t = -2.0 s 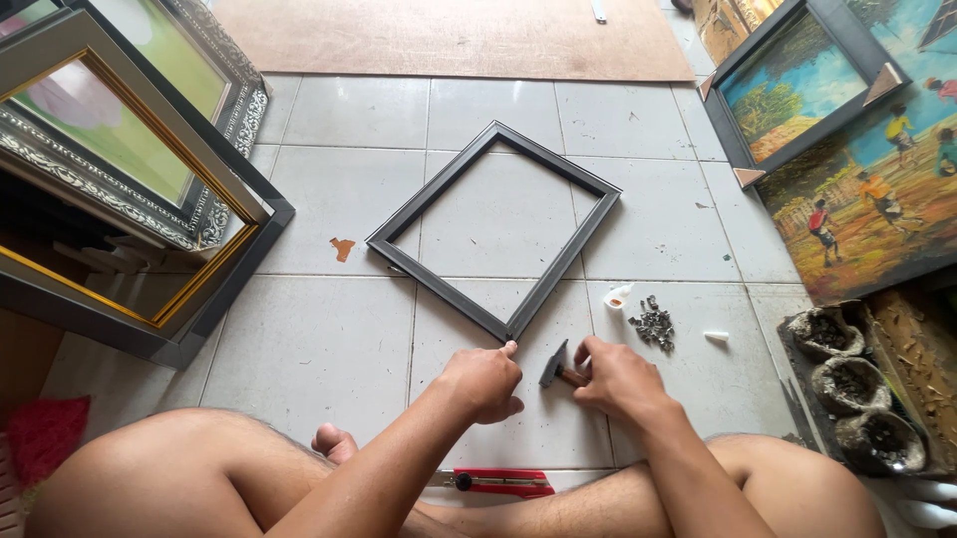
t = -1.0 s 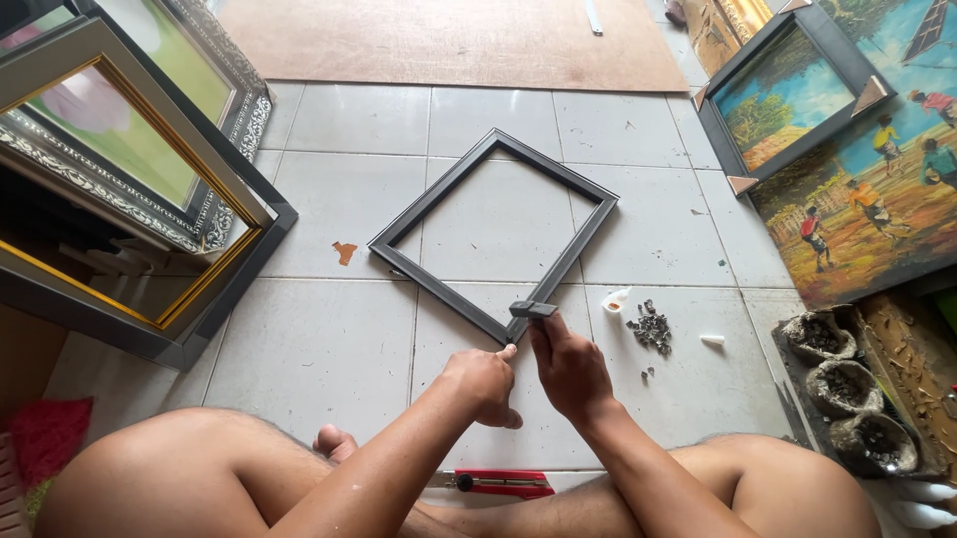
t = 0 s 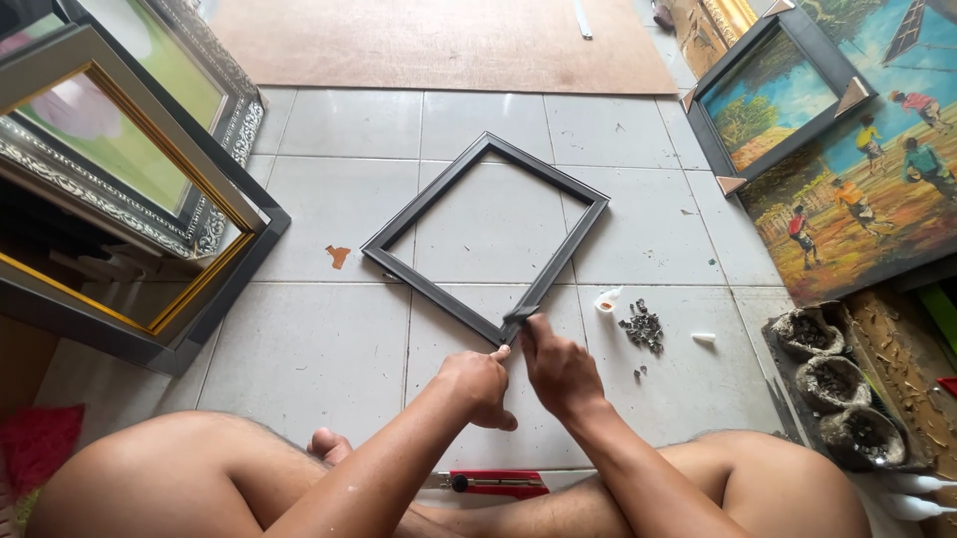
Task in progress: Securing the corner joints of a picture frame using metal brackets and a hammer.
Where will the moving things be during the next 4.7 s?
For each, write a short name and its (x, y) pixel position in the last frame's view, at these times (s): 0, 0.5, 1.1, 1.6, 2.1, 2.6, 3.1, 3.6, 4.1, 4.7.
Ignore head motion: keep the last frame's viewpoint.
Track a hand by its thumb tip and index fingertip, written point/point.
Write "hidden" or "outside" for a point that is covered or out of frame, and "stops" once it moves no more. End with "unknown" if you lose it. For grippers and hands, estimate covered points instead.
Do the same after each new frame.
dark grey picture frame: (487, 239) (487, 239) (487, 239) (487, 239) (487, 239) (484, 236) (469, 253) (454, 244) (470, 231) (455, 221)
hammer with wooden handle: (549, 350) (545, 354) (545, 353) (549, 355) (556, 358) (584, 398) (576, 405) (576, 405) (576, 405) (555, 437)
left hand: (510, 424)/(495, 398) (508, 425)/(494, 399) (512, 424)/(496, 399) (511, 425)/(495, 400) (516, 422)/(498, 397) (505, 355)/(497, 306) (483, 348)/(481, 328) (379, 288)/(396, 289) (451, 288)/(483, 302) (454, 283)/(457, 286)
right hand: (520, 335)/(525, 341) (519, 339)/(523, 345) (521, 338)/(525, 345) (526, 339)/(530, 344) (532, 343)/(537, 349) (552, 394)/(554, 388) (556, 330)/(552, 339) (608, 295)/(582, 306) (541, 313)/(521, 341) (497, 359)/(511, 314)

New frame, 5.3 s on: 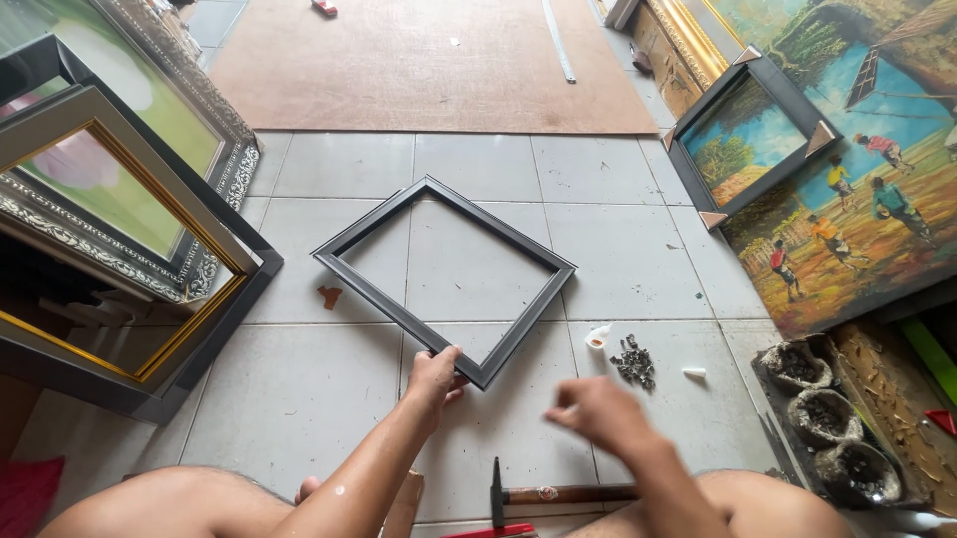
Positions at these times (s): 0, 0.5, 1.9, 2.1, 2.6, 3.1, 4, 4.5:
hammer with wooden handle: (556, 495) (556, 495) (556, 495) (556, 495) (548, 489) (550, 390) (543, 411) (536, 390)
small metal corner bracket: (635, 407) (634, 408) (490, 369) (490, 371) (488, 371) (488, 371) hidden hidden
left hand: (452, 350)/(450, 358) (473, 365)/(439, 365) (496, 437)/(483, 390) (497, 436)/(482, 392) (488, 441)/(485, 387) stops
right hand: (544, 415)/(558, 419) (641, 409)/(633, 401) (496, 375)/(488, 344) (496, 377)/(489, 346) (538, 503)/(528, 475) (528, 388)/(528, 383) (513, 387)/(503, 364) (511, 371)/(504, 353)

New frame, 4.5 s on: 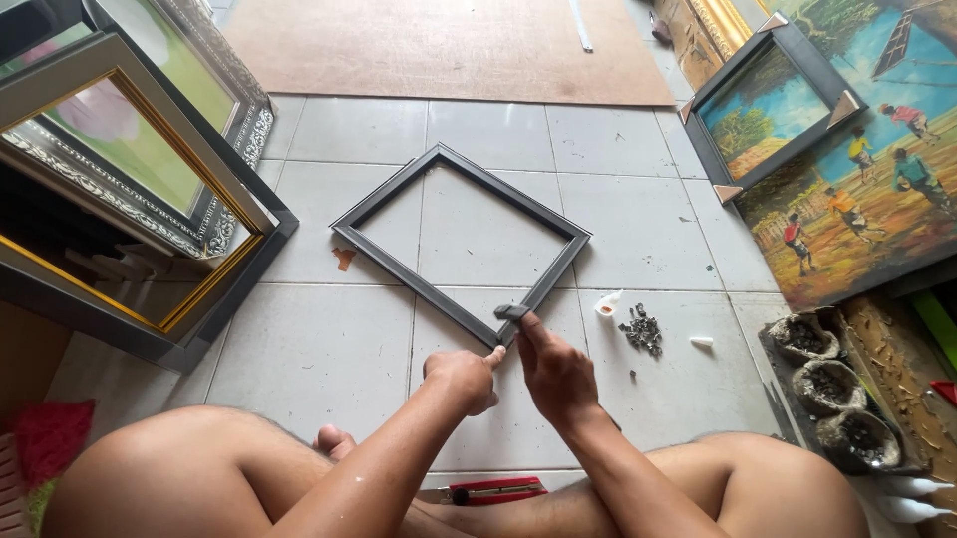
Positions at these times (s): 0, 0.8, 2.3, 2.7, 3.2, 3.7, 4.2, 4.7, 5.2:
hammer with wooden handle: (546, 353) (548, 373) (556, 375) (565, 365) (588, 397) stops
small metal corner bracket: hidden hidden hidden hidden hidden hidden (634, 352) (544, 350) (500, 339)
right hand: (521, 333)/(514, 316) (519, 351)/(513, 334) (528, 349)/(521, 336) (542, 365)/(546, 351) (685, 327)/(685, 335) (644, 350)/(643, 347) (640, 357)/(635, 352) (549, 351)/(547, 341) (505, 339)/(501, 336)

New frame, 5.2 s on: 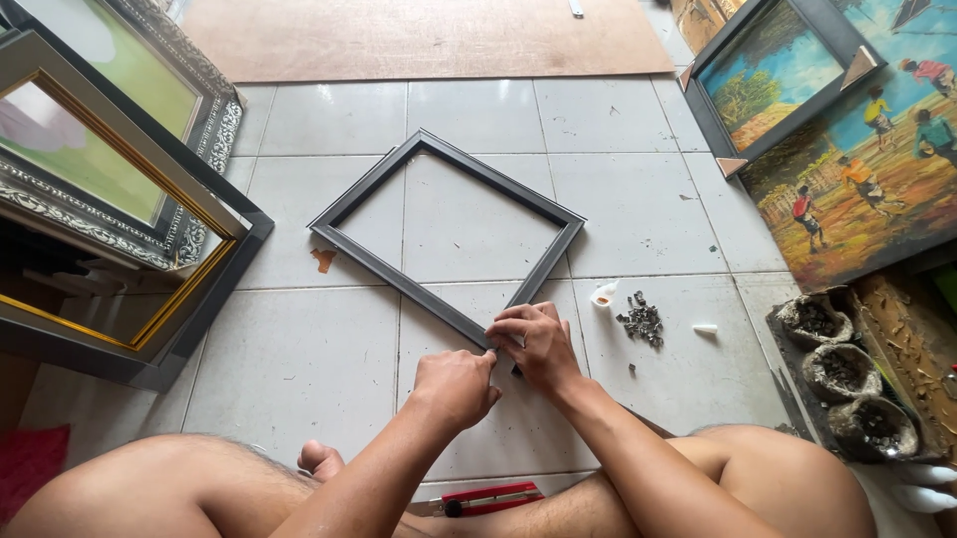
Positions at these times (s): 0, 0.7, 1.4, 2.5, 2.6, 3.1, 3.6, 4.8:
hammer with wooden handle: (579, 389) (579, 389) (574, 386) (543, 376) (543, 361) (545, 377) stops
left hand: (488, 390)/(488, 359) (486, 393)/(488, 359) (490, 406)/(486, 363) (498, 430)/(481, 363) (498, 432)/(482, 364) (492, 427)/(482, 364) (498, 430)/(485, 363) (497, 415)/(484, 359)
right hand: (492, 337)/(488, 334) (505, 334)/(497, 319) (548, 391)/(553, 373) (518, 364)/(506, 329) (524, 354)/(515, 315) (518, 368)/(509, 334) (518, 356)/(510, 316) (520, 360)/(505, 330)

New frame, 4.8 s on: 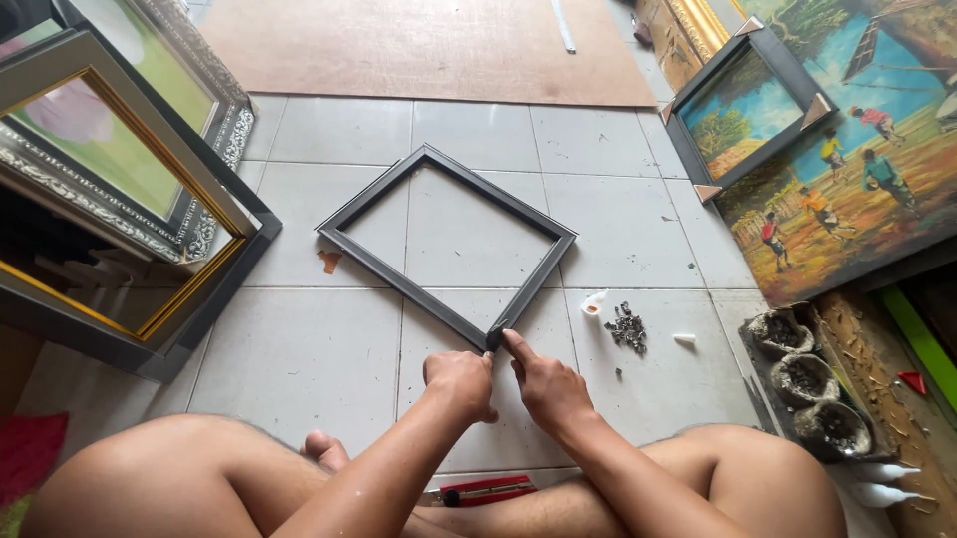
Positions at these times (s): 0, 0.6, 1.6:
hammer with wooden handle: (538, 374) (542, 374) (570, 405)
left hand: (494, 415)/(482, 362) (495, 416)/(483, 363) (508, 342)/(506, 316)
right hand: (519, 360)/(506, 333) (520, 366)/(511, 346) (551, 305)/(527, 342)

